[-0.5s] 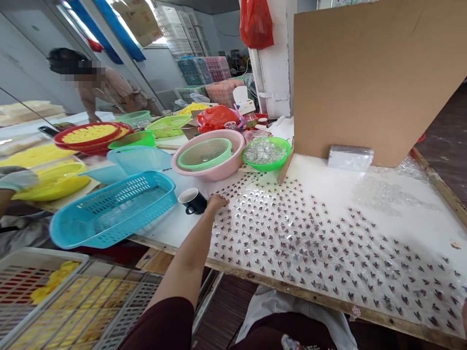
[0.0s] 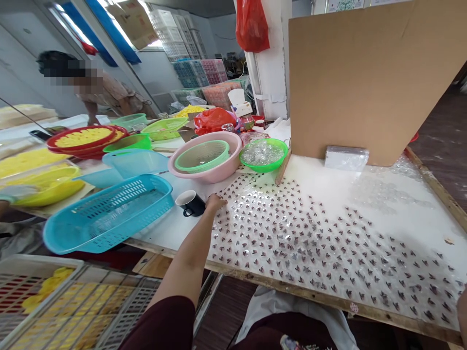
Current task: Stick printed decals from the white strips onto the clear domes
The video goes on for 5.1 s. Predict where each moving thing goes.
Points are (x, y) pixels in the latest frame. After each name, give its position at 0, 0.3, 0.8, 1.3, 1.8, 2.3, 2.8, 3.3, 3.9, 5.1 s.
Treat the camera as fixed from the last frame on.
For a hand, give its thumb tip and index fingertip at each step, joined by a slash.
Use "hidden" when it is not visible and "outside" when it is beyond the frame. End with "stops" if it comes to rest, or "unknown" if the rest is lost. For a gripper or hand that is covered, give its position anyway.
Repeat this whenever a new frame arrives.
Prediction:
white strip of printed decals: (228, 189) (225, 182) (305, 209) (333, 228) (328, 244) (318, 240) (316, 235) stops
left hand: (226, 197)/(222, 195) (224, 185)/(219, 183) (302, 218)/(292, 213) (321, 225)/(322, 219) (328, 225)/(329, 223) (325, 220)/(320, 230) (322, 220)/(319, 229) (321, 219)/(318, 229) stops

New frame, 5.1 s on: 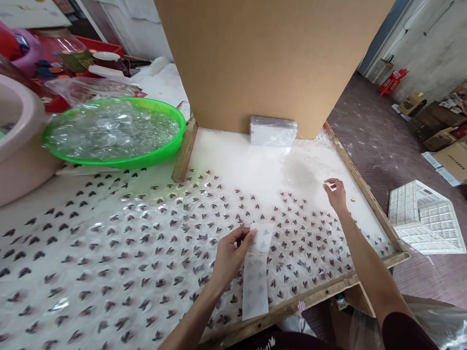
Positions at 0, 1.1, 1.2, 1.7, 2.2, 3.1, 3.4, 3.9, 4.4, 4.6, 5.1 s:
white strip of printed decals: (256, 270) (253, 273) (251, 272) (250, 269) (212, 277) (222, 254) (228, 256) (232, 256) (231, 247) (232, 247) (229, 254)
left hand: (254, 232)/(253, 241) (249, 230)/(248, 241) (248, 230)/(246, 242) (245, 234)/(240, 244) (220, 262)/(218, 276) (226, 248)/(223, 264) (230, 245)/(228, 261) (233, 243)/(230, 258) (231, 239)/(230, 256) (231, 240)/(231, 255) (228, 242)/(229, 256)
right hand: (324, 185)/(326, 183) (300, 190)/(298, 192) (294, 193)/(291, 195) (255, 218)/(249, 205) (230, 251)/(217, 243) (275, 168)/(277, 157) (272, 187)/(271, 172) (294, 157)/(295, 149) (291, 167)/(292, 157) (285, 176)/(283, 161) (269, 172)/(266, 161)

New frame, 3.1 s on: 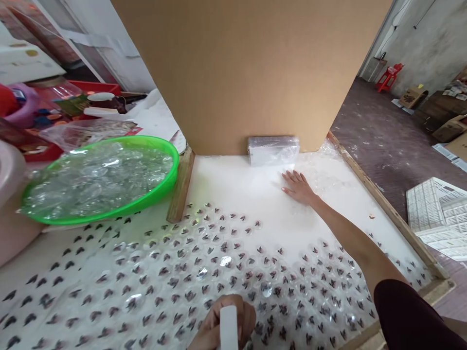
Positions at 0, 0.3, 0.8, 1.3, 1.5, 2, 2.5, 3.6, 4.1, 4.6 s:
white strip of printed decals: (229, 329) (236, 333) (242, 326) (239, 315) (240, 316) (238, 325) (239, 316) (244, 312) (247, 326) (250, 347)
left hand: (233, 322)/(231, 339) (237, 320)/(237, 335) (242, 311)/(240, 326) (238, 308)/(239, 325) (238, 310)/(241, 324) (235, 310)/(238, 323) (238, 306)/(238, 319) (245, 297)/(243, 310) (251, 298)/(248, 308) (259, 296)/(254, 293)
right hand: (282, 189)/(282, 175) (281, 212)/(278, 193) (301, 175)/(301, 164) (298, 185)/(298, 172) (294, 197)/(290, 180) (275, 196)/(271, 181) (331, 175)/(332, 165) (319, 199)/(313, 189) (358, 200)/(364, 193) (326, 217)/(321, 202)

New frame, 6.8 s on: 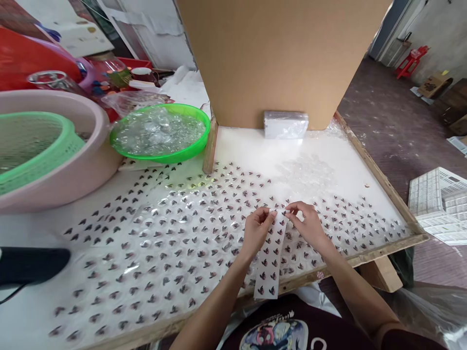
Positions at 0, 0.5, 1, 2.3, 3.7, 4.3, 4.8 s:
white strip of printed decals: (271, 255) (271, 259) (275, 255) (273, 256) (276, 248) (280, 244) (280, 243)
small dark printed decal: hidden (282, 212) (295, 189) (297, 188) hidden hidden hidden
small dark printed decal: hidden hidden hidden hidden (279, 211) (306, 191) (304, 191)
left hand: (277, 213)/(275, 219) (280, 214)/(275, 225) (285, 218)/(280, 230) (283, 217)/(279, 229) (277, 212)/(274, 223) stops
right hand: (286, 213)/(285, 211) (286, 211)/(289, 201) (298, 190)/(304, 180) (298, 187)/(298, 188) (281, 208)/(283, 196) (307, 190)/(312, 180) (307, 189)/(307, 180)

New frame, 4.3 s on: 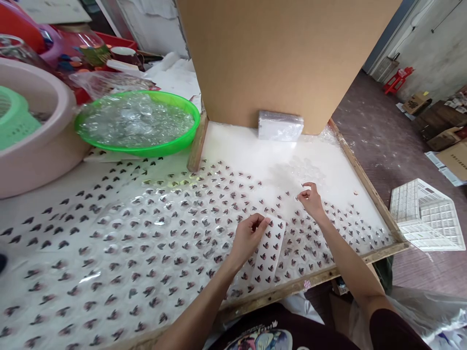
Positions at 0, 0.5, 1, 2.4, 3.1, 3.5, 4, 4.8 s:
small dark printed decal: hidden hidden hidden (273, 219) (312, 199) (317, 195) (317, 200) hidden
right hand: (299, 196)/(304, 186) (298, 195)/(299, 185) (305, 197)/(303, 199) (275, 216)/(279, 205) (314, 197)/(320, 189) (318, 193)/(320, 189) (319, 199)/(319, 200) (279, 224)/(280, 224)

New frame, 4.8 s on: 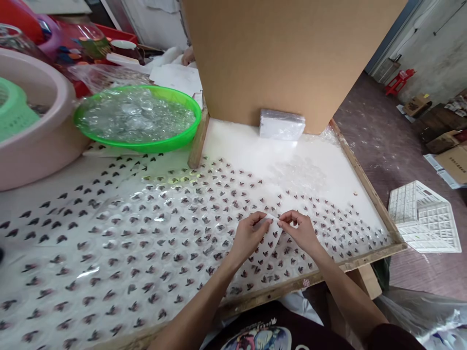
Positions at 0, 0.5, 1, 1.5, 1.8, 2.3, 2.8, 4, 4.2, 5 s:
white strip of printed decals: (269, 243) (269, 244) (268, 240) (267, 238) (269, 235) (268, 237) (268, 236) stops
small dark printed decal: hidden hidden hidden (273, 216) (284, 182) (268, 180) (267, 180) hidden hidden hidden
left hand: (272, 219)/(271, 224) (272, 218)/(267, 230) (270, 219)/(270, 227) (270, 217)/(264, 231) (267, 216)/(261, 230) (266, 216)/(260, 230) (267, 216)/(260, 231) (264, 213)/(262, 219) (263, 212)/(257, 224) (263, 212)/(258, 225)
right hand: (280, 222)/(280, 222) (277, 218)/(282, 205) (275, 218)/(281, 203) (276, 216)/(283, 202) (286, 184)/(294, 173) (271, 179)/(269, 168) (279, 173)/(278, 175) (270, 214)/(274, 219) (270, 216)/(273, 218) (277, 206)/(277, 209)

